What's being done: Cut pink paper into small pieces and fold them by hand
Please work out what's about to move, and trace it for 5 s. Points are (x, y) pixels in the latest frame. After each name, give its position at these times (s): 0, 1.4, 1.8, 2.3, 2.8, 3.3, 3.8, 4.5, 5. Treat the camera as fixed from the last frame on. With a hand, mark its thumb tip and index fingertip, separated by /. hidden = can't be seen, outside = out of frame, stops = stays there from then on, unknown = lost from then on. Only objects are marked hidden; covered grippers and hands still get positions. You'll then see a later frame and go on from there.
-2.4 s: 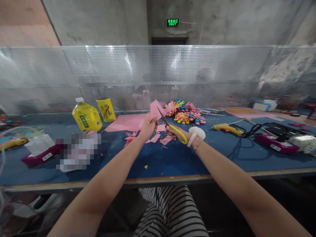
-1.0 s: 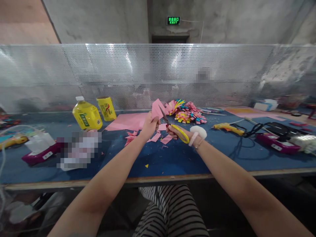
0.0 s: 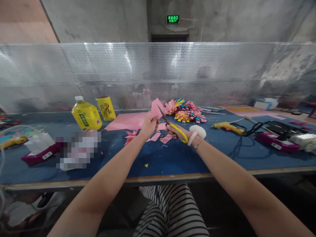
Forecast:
left hand: (158, 116)/(157, 116) (159, 117)/(156, 117) (160, 117)/(157, 118) (157, 115)/(157, 118) (157, 115)/(155, 121) (157, 116)/(156, 122) stops

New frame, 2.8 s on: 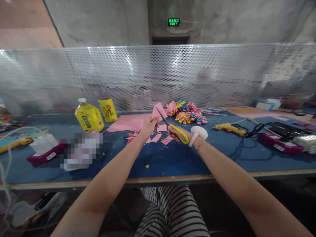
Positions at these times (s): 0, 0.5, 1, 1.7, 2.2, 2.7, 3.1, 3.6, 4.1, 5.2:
small pink paper piece: (159, 112) (158, 112) (158, 113) (160, 114) (160, 114) (163, 117) (163, 115) (163, 116) (163, 118) (164, 124)
scissors with yellow and red handles: (172, 128) (171, 128) (170, 129) (170, 128) (169, 128) (170, 127) (170, 127) (169, 127) hidden (178, 134)
left hand: (158, 117)/(156, 122) (158, 117)/(157, 123) (159, 116)/(157, 123) (161, 118)/(157, 125) (160, 118)/(157, 125) (164, 120)/(159, 125) (162, 118)/(158, 125) (162, 118)/(158, 125) (164, 119)/(159, 125) (162, 124)/(161, 128)

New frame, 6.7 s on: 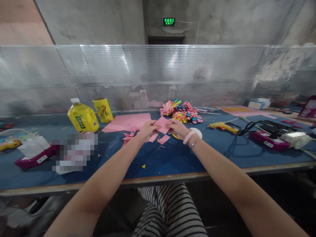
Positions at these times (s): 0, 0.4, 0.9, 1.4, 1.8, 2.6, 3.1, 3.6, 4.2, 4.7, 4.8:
small pink paper piece: (162, 125) (163, 124) (164, 120) (165, 116) (163, 122) (161, 123) (161, 118) stops
left hand: (161, 128)/(162, 123) (157, 126)/(159, 123) (159, 126)/(164, 120) (162, 131)/(167, 119) (160, 120)/(158, 114) (162, 121)/(165, 120) (159, 119)/(160, 120) (161, 120)/(166, 119) stops
right hand: (165, 127)/(165, 123) (170, 123)/(168, 120) (164, 123)/(166, 119) (167, 119)/(169, 119) (164, 125)/(166, 126) (163, 129)/(156, 120) (163, 125)/(156, 120) (164, 122)/(159, 122) stops

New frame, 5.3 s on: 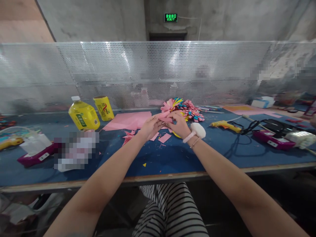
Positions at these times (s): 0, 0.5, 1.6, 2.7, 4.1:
left hand: (160, 116)/(163, 116) (159, 116)/(160, 117) (158, 116)/(156, 118) (157, 115)/(152, 118) (157, 115)/(152, 118)
right hand: (166, 121)/(166, 121) (167, 118)/(169, 121) (170, 116)/(171, 117) stops

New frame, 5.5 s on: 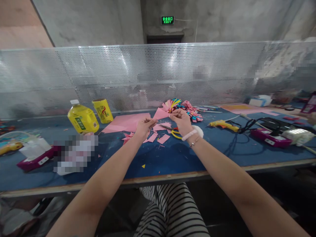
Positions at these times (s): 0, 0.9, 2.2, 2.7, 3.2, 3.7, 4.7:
small pink paper piece: (161, 114) (160, 113) (170, 115) stops
left hand: (157, 119)/(152, 120) (156, 119)/(151, 120) (163, 122)/(159, 121) (163, 121)/(161, 121) (163, 121)/(160, 121) (159, 119)/(158, 119) (159, 119)/(160, 122)
right hand: (169, 116)/(173, 114) (175, 111)/(175, 111) (167, 117)/(168, 118) stops

